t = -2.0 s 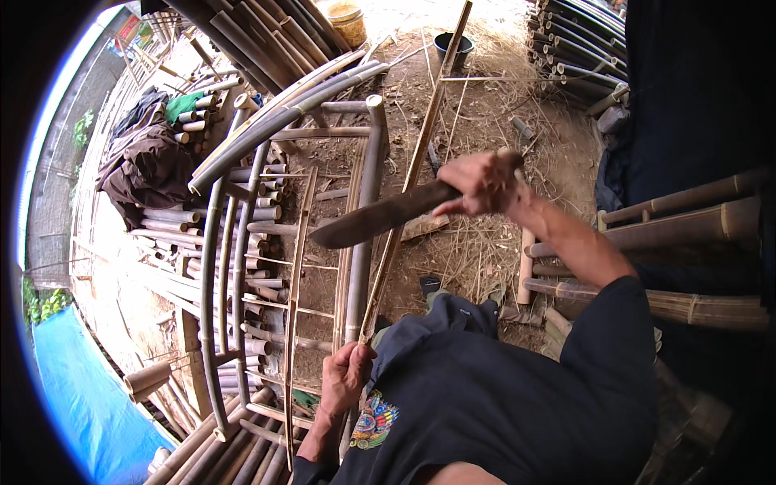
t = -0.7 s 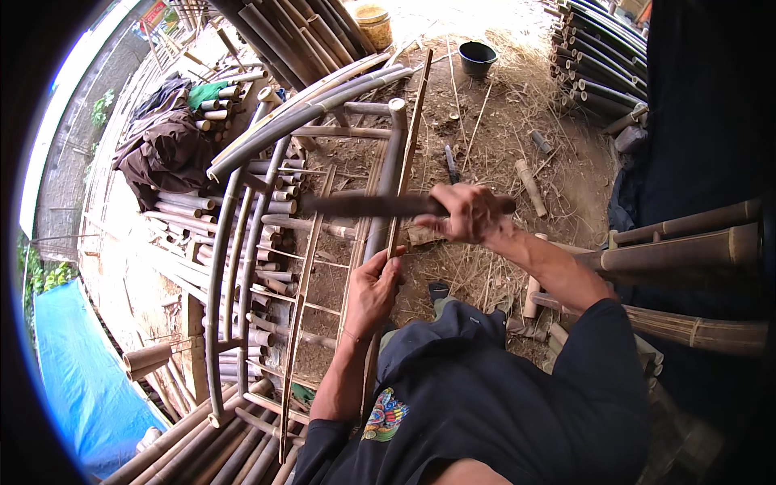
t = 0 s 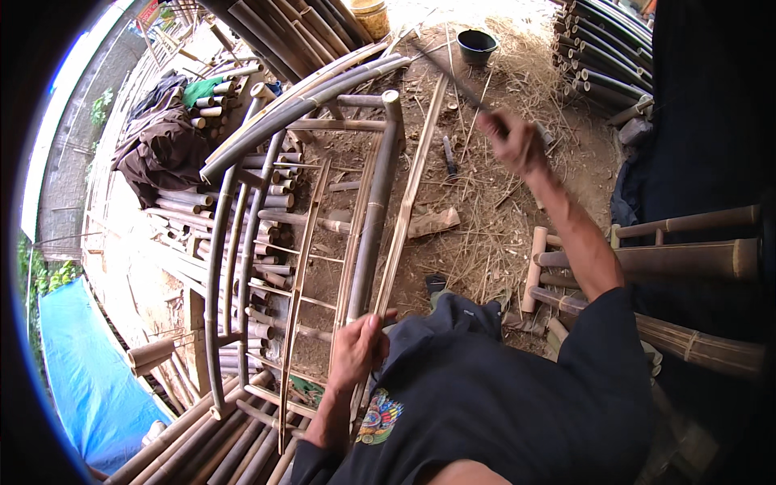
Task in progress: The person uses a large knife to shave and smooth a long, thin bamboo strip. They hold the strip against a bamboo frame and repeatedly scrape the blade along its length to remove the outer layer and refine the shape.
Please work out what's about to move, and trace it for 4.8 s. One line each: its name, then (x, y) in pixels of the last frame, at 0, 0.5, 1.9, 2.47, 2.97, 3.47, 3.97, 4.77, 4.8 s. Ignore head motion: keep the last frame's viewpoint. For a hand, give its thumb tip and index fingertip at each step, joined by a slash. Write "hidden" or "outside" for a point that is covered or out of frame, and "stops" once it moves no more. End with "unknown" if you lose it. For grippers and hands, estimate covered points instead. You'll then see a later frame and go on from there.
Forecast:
large knife with wooden handle: (467, 95) (420, 132) (348, 203) stops
long thin bamboo strip: (388, 279) (392, 281) (286, 399) (347, 371) (360, 297) (402, 261) (411, 208) (386, 268) (387, 268)
left hand: (374, 314)/(394, 321) (380, 323)/(395, 344) (139, 447)/(151, 445) outside (334, 349)/(325, 342) (371, 329)/(361, 340) (380, 305)/(379, 334) (393, 281)/(378, 295) (395, 279)/(378, 291)
right hand: (480, 129)/(490, 139) (439, 156)/(455, 154) (345, 220)/(363, 202) (406, 256)/(413, 272) (412, 213)/(402, 224) (443, 135)/(449, 143) (435, 48)/(439, 62) (436, 145)/(430, 162) (438, 149)/(437, 164)

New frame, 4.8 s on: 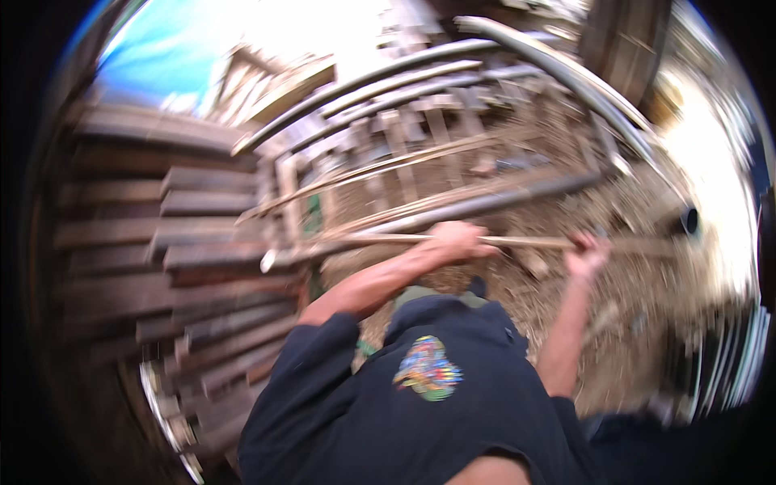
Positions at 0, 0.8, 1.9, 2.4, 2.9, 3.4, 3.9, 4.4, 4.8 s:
long thin bamboo strip: (491, 240) (443, 226) (438, 223) (434, 232) (392, 224) (411, 172) (403, 170) (397, 194) (400, 206)
left hand: (489, 254)/(467, 243) (439, 237)/(423, 227) (253, 219)/(262, 216) (301, 262)/(302, 262) (263, 249)/(253, 249) (235, 218)/(225, 224) (238, 209)/(226, 215) (280, 222)/(268, 226) (334, 231)/(329, 233)
right hand: (608, 237)/(597, 241) (595, 234)/(587, 234) (587, 237)/(578, 235) (570, 237)/(565, 235) (501, 201)/(493, 203) (469, 163)/(464, 168) (472, 159)/(467, 166) (461, 178)/(470, 192) (461, 192)/(472, 189)

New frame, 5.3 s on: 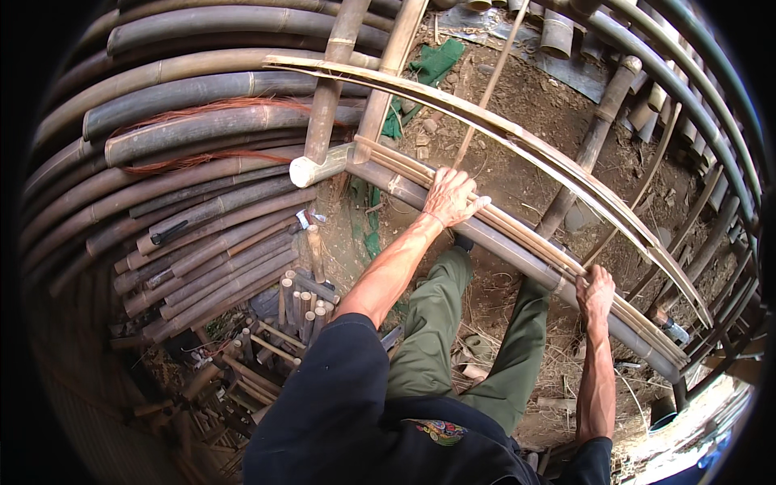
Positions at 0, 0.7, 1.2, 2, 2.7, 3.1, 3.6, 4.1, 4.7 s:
large knife with wooden handle: (671, 327) (671, 327) (671, 323) (677, 368) (628, 402) (590, 415) outside hidden outside
long thin bamboo strip: (515, 230) (525, 232) (546, 254) (546, 254) (546, 254) (546, 254) hidden hidden hidden
wide split bamboo length: (533, 145) (533, 145) (533, 145) (533, 145) (641, 238) (640, 258) (603, 474) outside outside
left hand: (486, 200)/(470, 190) (476, 197)/(470, 175) (514, 228)/(521, 203) (572, 301)/(594, 265) (613, 232)/(641, 209) (606, 249)/(623, 227) (574, 459)/(600, 454) outside unknown
right hand: (581, 279)/(590, 273) (571, 301)/(587, 276) (651, 312)/(650, 334) (665, 375)/(669, 375) (608, 399)/(611, 400) (569, 409)/(572, 411) outside unknown

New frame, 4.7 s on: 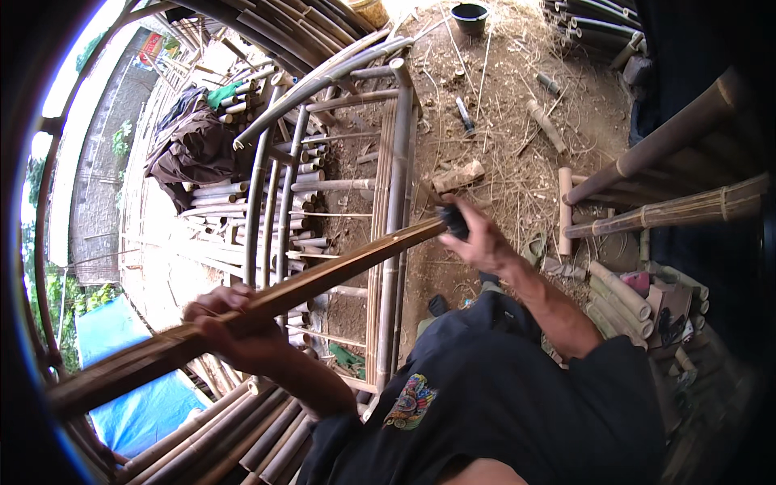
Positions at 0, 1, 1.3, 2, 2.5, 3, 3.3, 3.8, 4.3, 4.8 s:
large knife with wooden handle: (452, 218) (384, 274) (426, 249) (440, 209) (444, 207) (475, 189) (379, 145) (316, 182) (357, 137) (512, 325)
wide split bamboo length: (315, 281) (347, 306) (354, 288) (373, 258) (383, 276) (382, 260) (249, 221) (249, 173) (187, 182) (312, 87)
left hand: (204, 322)/(205, 304) (247, 362)/(254, 355) (236, 356)/(242, 335) (198, 318)/(208, 319) (196, 351)/(205, 351) (210, 335)/(215, 329) (208, 233)/(198, 203) (103, 276)/(111, 207) unknown
right hand: (437, 241)/(444, 210) (407, 295)/(419, 289) (435, 275)/(446, 272) (456, 233)/(461, 227) (457, 230)/(462, 227) (476, 216)/(481, 217) (413, 188)/(400, 177) (366, 193)/(362, 188) (375, 159)/(391, 128) (519, 284)/(538, 251)

